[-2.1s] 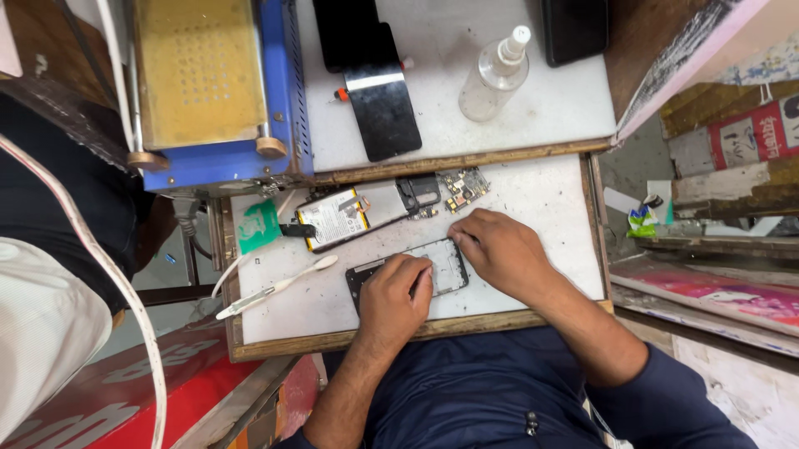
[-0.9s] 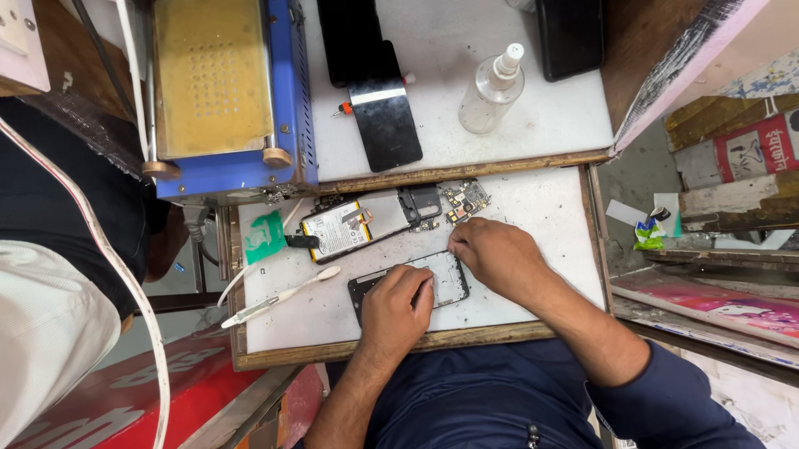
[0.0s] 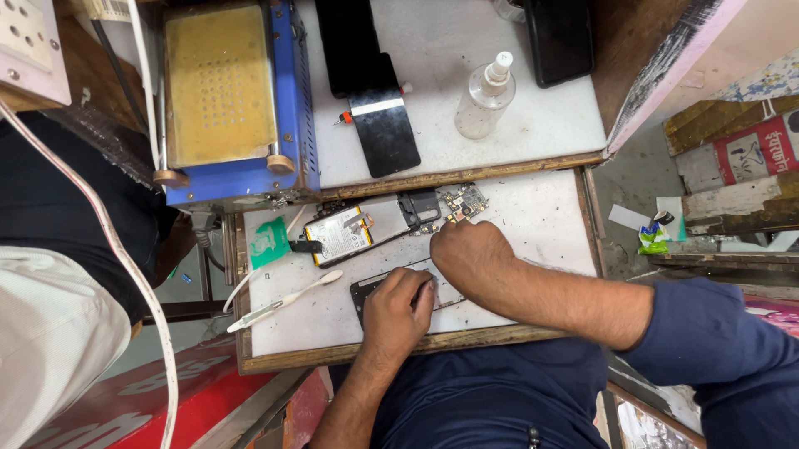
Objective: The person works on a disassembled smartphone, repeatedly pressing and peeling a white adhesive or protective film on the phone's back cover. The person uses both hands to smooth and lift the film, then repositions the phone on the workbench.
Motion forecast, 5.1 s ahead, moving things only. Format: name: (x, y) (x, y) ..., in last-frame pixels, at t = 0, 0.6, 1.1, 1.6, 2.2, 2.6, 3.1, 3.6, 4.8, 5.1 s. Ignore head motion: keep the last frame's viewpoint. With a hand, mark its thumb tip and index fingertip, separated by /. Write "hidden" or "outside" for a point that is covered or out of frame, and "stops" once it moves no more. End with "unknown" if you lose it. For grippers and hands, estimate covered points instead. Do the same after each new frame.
right hand: (463, 262)/(460, 251) (462, 241)/(463, 228) (454, 253)/(457, 251) (456, 248)/(453, 246) (465, 269)/(462, 255) (455, 258)/(453, 250) (472, 261)/(464, 251) (469, 280)/(459, 257) (474, 248)/(466, 231) (465, 263)/(463, 254)

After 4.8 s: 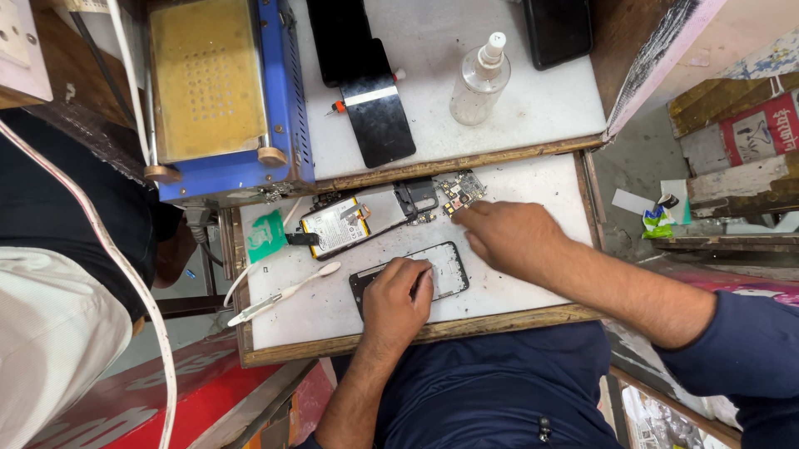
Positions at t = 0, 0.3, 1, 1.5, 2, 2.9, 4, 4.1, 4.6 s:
left hand: (428, 273)/(426, 266) (429, 273)/(427, 268) (429, 274)/(427, 267) (453, 276)/(452, 268) (457, 274)/(456, 266) (456, 278)/(459, 270) (434, 263)/(432, 257) (434, 262)/(432, 257) (420, 273)/(419, 265)
right hand: (471, 236)/(464, 219) (463, 251)/(461, 243) (482, 240)/(468, 224) (466, 299)/(463, 252) (468, 297)/(463, 251) (465, 294)/(461, 249) (471, 273)/(466, 262) (478, 265)/(474, 257) (455, 285)/(462, 256)

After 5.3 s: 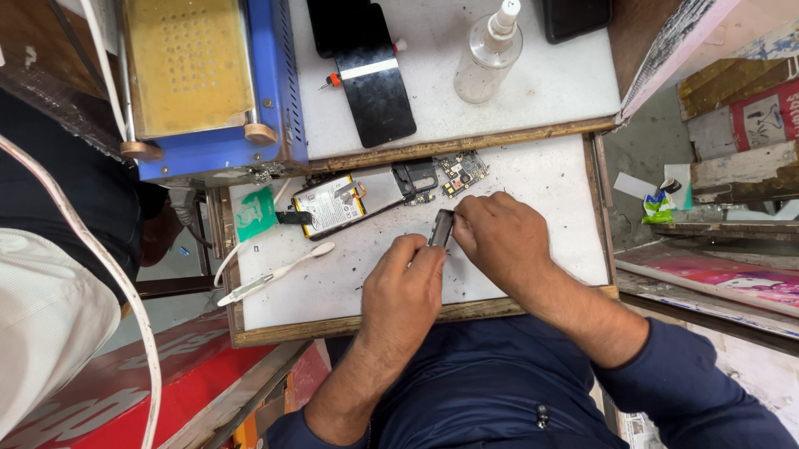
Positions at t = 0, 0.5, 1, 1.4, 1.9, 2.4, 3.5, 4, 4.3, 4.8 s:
black and grey phone back cover: (427, 256) (427, 270) (419, 266) (423, 258) (407, 246) stops
left hand: (443, 261)/(439, 251) (431, 255)/(427, 250) (410, 247)/(403, 243) (413, 247)/(408, 242) (431, 213)/(426, 204) (437, 215)/(435, 206) (440, 217)/(436, 210) (434, 212)/(431, 208) (433, 214)/(429, 210) (440, 218)/(438, 211)
right hand: (456, 219)/(466, 218) (457, 220)/(466, 222) (462, 224)/(472, 225) (444, 229)/(432, 212) (427, 237)/(424, 212) (430, 236)/(423, 214) (429, 242)/(425, 222) (426, 242)/(423, 225) (427, 245)/(422, 223) (433, 243)/(426, 224)

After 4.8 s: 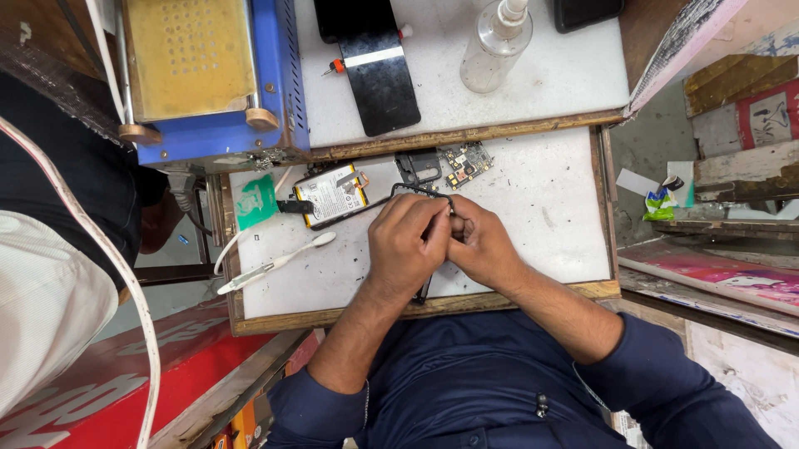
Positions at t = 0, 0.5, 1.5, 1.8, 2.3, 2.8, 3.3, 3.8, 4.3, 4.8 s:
black and grey phone back cover: (412, 241) (413, 241) (421, 231) (442, 231) (452, 229) (443, 220) (435, 218) (420, 196) (393, 209) (403, 218)
left hand: (443, 210)/(441, 202) (441, 211)/(441, 205) (419, 238)/(419, 228) (445, 241)/(448, 235) (459, 236)/(460, 228) (448, 229)/(449, 218) (445, 224)/(442, 214) (370, 238)/(366, 231) (421, 241)/(419, 234) (431, 247)/(426, 242)
right hand: (435, 235)/(428, 215) (433, 232)/(428, 215) (454, 206)/(454, 180) (480, 195)/(480, 178) (487, 185)/(498, 196) (492, 209)/(499, 216) (483, 209)/(486, 159) (480, 218)/(478, 174) (463, 235)/(456, 209) (478, 217)/(465, 227)

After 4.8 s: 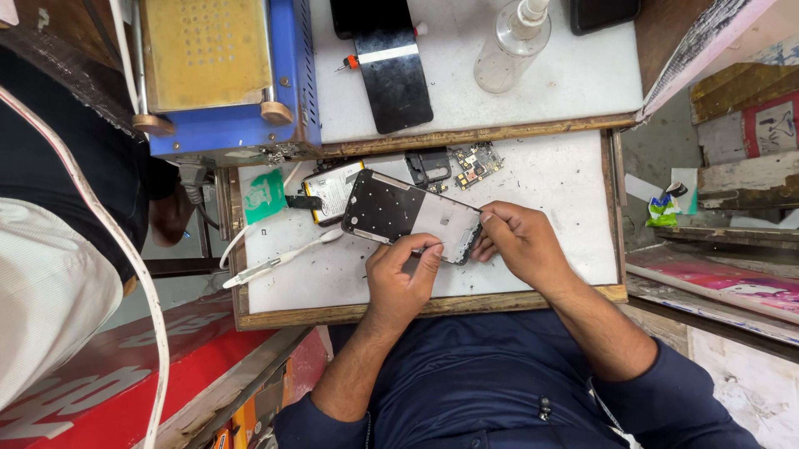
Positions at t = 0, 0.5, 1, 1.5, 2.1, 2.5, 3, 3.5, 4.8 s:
black and grey phone back cover: (412, 217) (414, 217) (416, 218) (417, 220) (428, 227) (421, 227) (414, 220) stops
right hand: (487, 218)/(473, 227) (487, 220)/(476, 233) (486, 228)/(479, 238) (493, 218)/(480, 232) (484, 221)/(493, 217) (467, 217)/(477, 212) (485, 215)/(487, 215) (478, 223)/(472, 210) (478, 224)/(470, 207)

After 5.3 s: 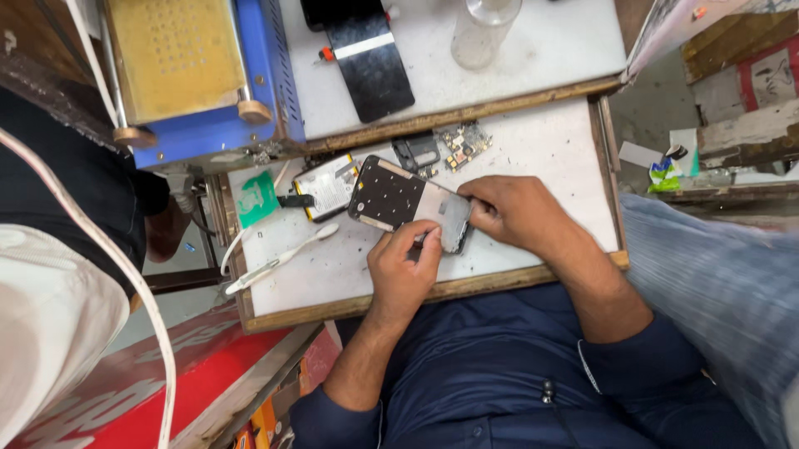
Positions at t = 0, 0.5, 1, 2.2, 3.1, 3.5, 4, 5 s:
black and grey phone back cover: (411, 205) (407, 205) (407, 205) (411, 208) (411, 207) (407, 207) (398, 206) (437, 241)
left hand: (437, 232)/(433, 224) (433, 231)/(428, 222) (433, 230)/(429, 223) (438, 234)/(434, 227) (438, 235)/(433, 227) (436, 234)/(430, 225) (428, 229)/(422, 220) (448, 253)/(450, 244)
right hand: (472, 207)/(462, 190) (466, 207)/(455, 192) (467, 206)/(457, 193) (470, 208)/(465, 195) (468, 207)/(466, 195) (464, 215)/(472, 199) (470, 212)/(475, 212) (484, 212)/(483, 206)

